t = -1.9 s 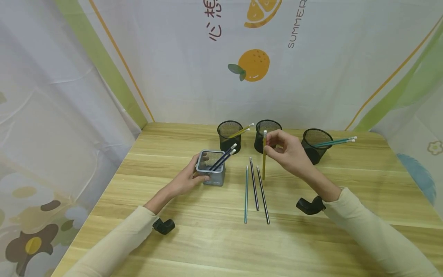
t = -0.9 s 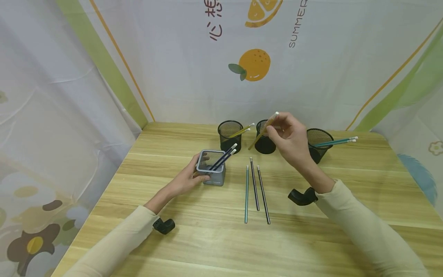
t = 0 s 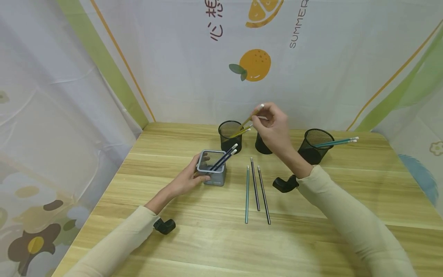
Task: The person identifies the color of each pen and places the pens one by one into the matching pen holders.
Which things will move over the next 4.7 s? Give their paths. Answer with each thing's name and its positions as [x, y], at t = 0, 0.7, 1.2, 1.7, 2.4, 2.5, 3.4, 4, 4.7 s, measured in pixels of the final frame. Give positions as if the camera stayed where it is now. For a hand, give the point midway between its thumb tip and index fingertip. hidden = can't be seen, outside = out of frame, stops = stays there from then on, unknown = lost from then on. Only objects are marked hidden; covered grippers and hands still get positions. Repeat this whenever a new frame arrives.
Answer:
yellow pencil: [248, 121] [241, 125] [240, 132] stops
right hand: [250, 115] [243, 120] [246, 123] [253, 131] [262, 152] [264, 155] [269, 173] [259, 176] [260, 179]

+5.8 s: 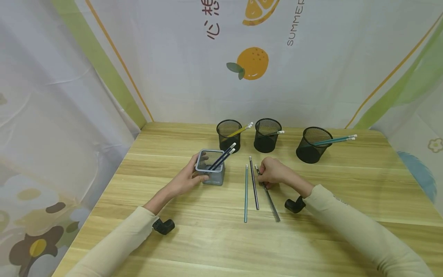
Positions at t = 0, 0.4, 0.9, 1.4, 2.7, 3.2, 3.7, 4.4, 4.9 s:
black pencil: [267, 193] [268, 194] [270, 191] [273, 185] [300, 129] [314, 110] [301, 118] [284, 129] [276, 133]
right hand: [258, 178] [259, 179] [260, 175] [262, 169] [301, 115] [319, 102] [308, 111] [292, 125] [281, 144]

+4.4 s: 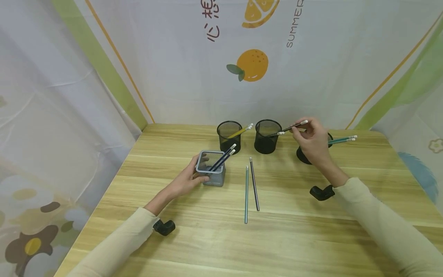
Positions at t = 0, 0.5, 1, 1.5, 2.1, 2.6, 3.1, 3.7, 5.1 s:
dark purple pencil: [255, 185] [255, 185] [255, 185] [255, 185] [255, 185] [255, 185] [255, 185] [258, 183] [266, 178]
right hand: [291, 126] [281, 145] [276, 160] [273, 166] [264, 169] [256, 172] [251, 177] [256, 181] [261, 176]

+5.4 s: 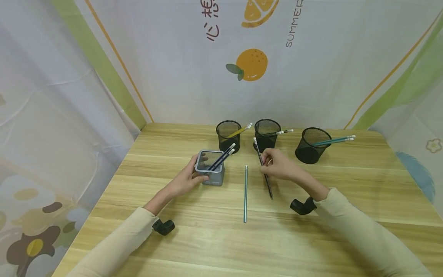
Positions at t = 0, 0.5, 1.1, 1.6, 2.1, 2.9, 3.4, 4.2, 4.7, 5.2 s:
dark purple pencil: [263, 168] [262, 150] [262, 137] [257, 133] [250, 130] [239, 135] [235, 140] [221, 154] stops
right hand: [260, 167] [257, 152] [256, 139] [252, 136] [246, 132] [236, 137] [233, 140] [237, 168] [244, 171] [242, 180]

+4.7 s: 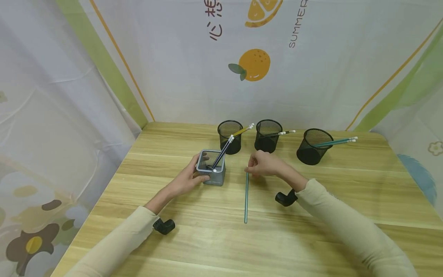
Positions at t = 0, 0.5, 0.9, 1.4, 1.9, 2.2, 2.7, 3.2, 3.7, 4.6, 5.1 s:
teal pencil: [246, 195] [246, 195] [247, 195] [254, 194] [257, 195] [262, 191] [273, 180] [287, 169] [310, 147] [345, 119] [367, 118]
right hand: [245, 171] [243, 180] [244, 184] [248, 184] [248, 184] [254, 179] [267, 168] [282, 159] [311, 139] [351, 114] [375, 113]

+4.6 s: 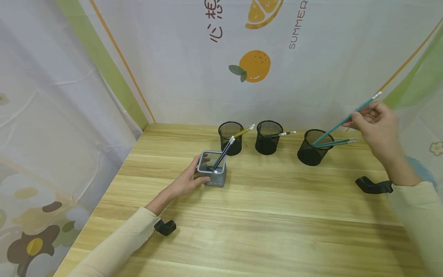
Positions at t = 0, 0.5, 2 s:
teal pencil: [345, 120] [368, 118] [331, 144]
right hand: [351, 115] [376, 113] [356, 123]

